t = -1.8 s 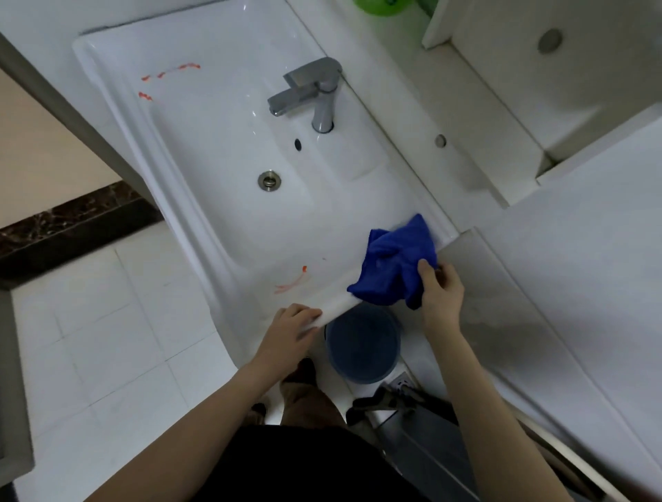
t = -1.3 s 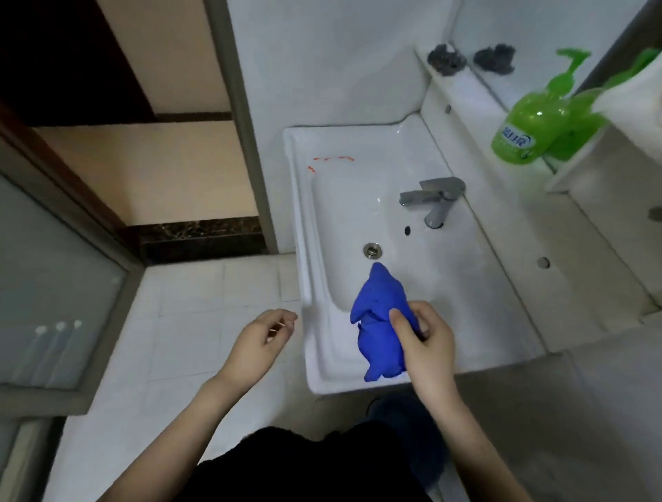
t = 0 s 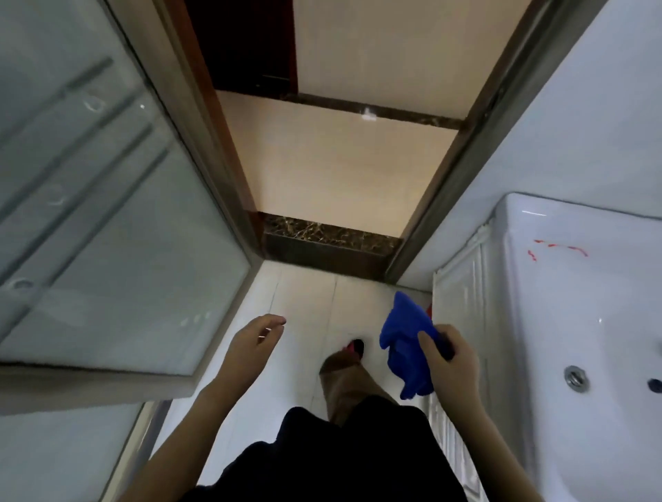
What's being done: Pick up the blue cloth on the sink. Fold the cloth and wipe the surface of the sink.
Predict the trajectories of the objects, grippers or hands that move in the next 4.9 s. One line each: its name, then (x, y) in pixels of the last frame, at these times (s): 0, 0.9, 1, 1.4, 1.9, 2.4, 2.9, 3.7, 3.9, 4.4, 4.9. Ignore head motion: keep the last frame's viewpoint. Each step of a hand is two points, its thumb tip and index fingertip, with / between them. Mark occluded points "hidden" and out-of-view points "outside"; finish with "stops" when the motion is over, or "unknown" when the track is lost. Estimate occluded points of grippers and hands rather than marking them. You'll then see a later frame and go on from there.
blue cloth: (409, 344) (438, 175) (450, 176) (486, 212) (516, 267) (532, 286) (528, 285) (528, 288) (532, 280) (546, 280) (547, 302)
left hand: (280, 328)/(288, 325) (357, 146)/(362, 148) (376, 142)/(380, 145) (441, 177)/(442, 180) (510, 252)/(544, 257) (545, 262)/(542, 259) (533, 261)/(536, 271) (520, 252)/(511, 261) (542, 256)/(534, 259) (584, 260)/(565, 260) (595, 279)/(577, 277)
right hand: (422, 334)/(423, 339) (447, 178)/(451, 171) (456, 182)/(460, 174) (497, 212)/(495, 220) (528, 265)/(528, 267) (565, 301)/(564, 301) (554, 297)/(545, 297) (509, 305)/(515, 304) (517, 277)/(532, 289) (558, 303)/(560, 305) (588, 328)/(589, 329)

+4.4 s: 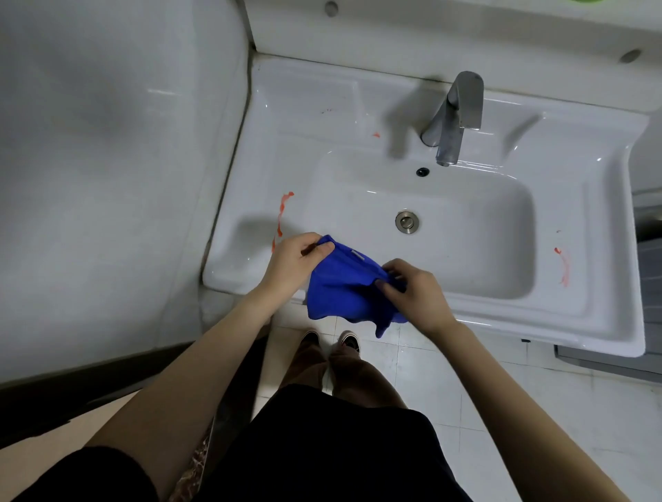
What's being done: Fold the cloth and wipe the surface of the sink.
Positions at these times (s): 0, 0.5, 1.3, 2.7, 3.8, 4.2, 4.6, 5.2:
blue cloth: (349, 286) (362, 269) (369, 232) (375, 239) (374, 235) (381, 236) (396, 237) (399, 238)
left hand: (329, 244)/(325, 259) (335, 213)/(332, 230) (344, 208)/(335, 222) (355, 209)/(346, 221) (350, 231)/(340, 224) (364, 228)/(361, 225) (408, 241)/(402, 234) (399, 250)/(393, 234)
right hand: (381, 284)/(380, 278) (392, 238)/(390, 235) (401, 233)/(398, 232) (399, 233)/(399, 228) (394, 252)/(404, 234) (395, 255)/(404, 235) (407, 266)/(405, 244) (417, 242)/(413, 252)

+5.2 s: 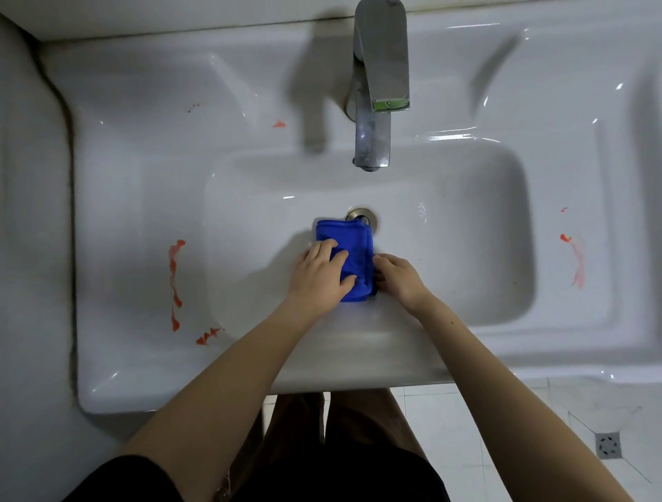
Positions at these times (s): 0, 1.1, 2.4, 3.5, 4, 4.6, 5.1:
blue cloth: (350, 257) (298, 257) (156, 196) (147, 164) (136, 191) (152, 301) (163, 348)
left hand: (352, 274)/(343, 249) (138, 319)/(135, 291) (139, 376)/(154, 350) (135, 374)/(151, 347) (139, 372)/(153, 345) (141, 375)/(153, 356) (157, 402)/(150, 381)
right hand: (373, 261)/(370, 273) (286, 257)/(296, 254) (145, 199)/(161, 179) (133, 156)/(145, 135) (126, 183)/(139, 165) (145, 301)/(157, 283) (157, 350)/(169, 329)

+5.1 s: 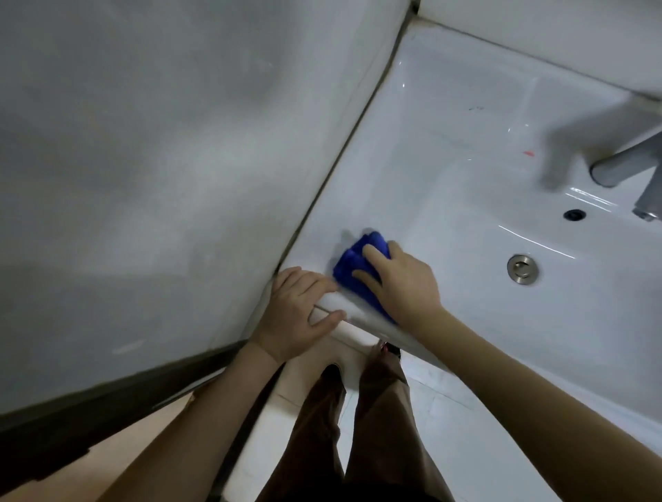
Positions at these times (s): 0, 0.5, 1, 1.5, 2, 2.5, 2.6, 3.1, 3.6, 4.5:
blue cloth: (360, 269) (365, 273) (414, 131) (442, 332) (442, 336) (379, 298) (451, 334) (347, 286) (370, 296) (396, 317)
left hand: (343, 308)/(335, 289) (351, 314)/(336, 293) (351, 311)/(339, 291) (348, 311)/(336, 290) (330, 301)/(333, 295) (330, 300)/(332, 293) (328, 300)/(333, 292) (313, 291)/(322, 300) (341, 303)/(333, 297) (339, 299)/(330, 294)
right hand: (360, 267)/(372, 257) (361, 274)/(373, 263) (413, 120)/(427, 118) (426, 313)/(431, 310) (450, 315)/(465, 336) (387, 293)/(397, 304) (465, 330)/(472, 346) (340, 285)/(353, 304) (375, 298)/(383, 316) (397, 315)/(409, 329)

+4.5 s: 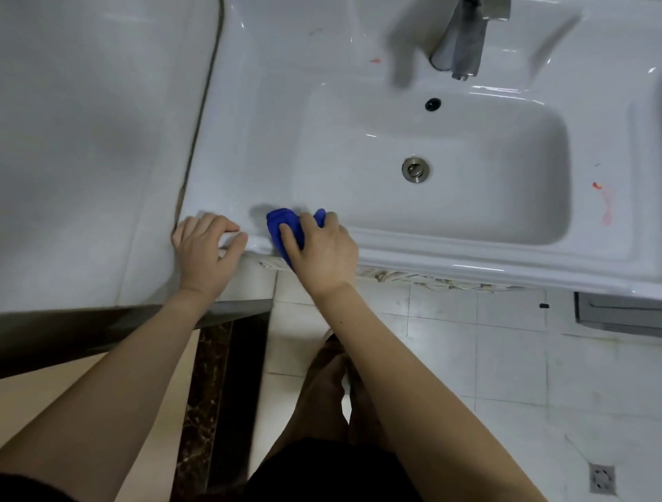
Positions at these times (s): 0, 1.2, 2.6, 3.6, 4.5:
blue cloth: (292, 231) (512, 260) (501, 256) (592, 267) (553, 264)
left hand: (240, 234)/(234, 235) (236, 228)/(233, 238) (390, 262)/(374, 253) (397, 247)/(376, 255) (398, 249)/(377, 257)
right hand: (290, 229)/(308, 238) (519, 241)/(530, 266) (505, 243)/(516, 264) (606, 251)/(607, 270) (562, 250)/(568, 266)

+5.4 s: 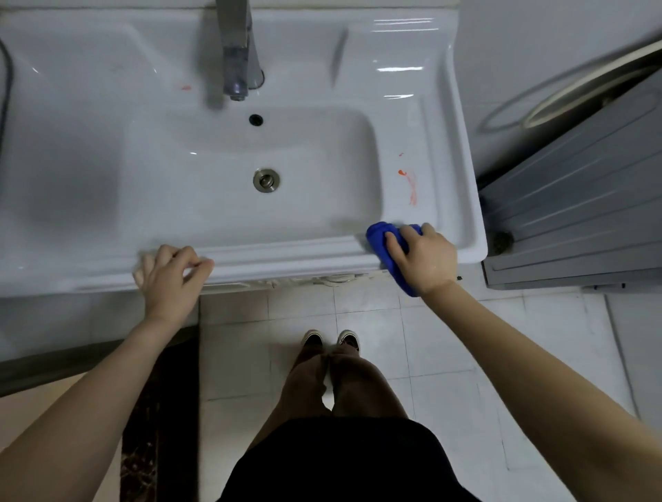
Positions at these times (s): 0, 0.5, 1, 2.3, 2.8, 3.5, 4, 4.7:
blue cloth: (390, 247) (444, 245) (443, 246) (460, 231) (451, 157) (443, 153) (394, 183) (392, 163)
left hand: (209, 264)/(201, 273) (212, 251)/(211, 259) (419, 255)/(402, 260) (419, 252)/(406, 255) (410, 241)/(402, 254) (408, 240)/(402, 253) (405, 241)/(400, 254) (401, 244)/(400, 253)
right hand: (392, 236)/(401, 243) (450, 228)/(457, 237) (446, 235)/(459, 246) (452, 225)/(460, 219) (443, 147)/(449, 144) (440, 160)/(443, 136) (396, 188)/(386, 171) (387, 163)/(383, 145)

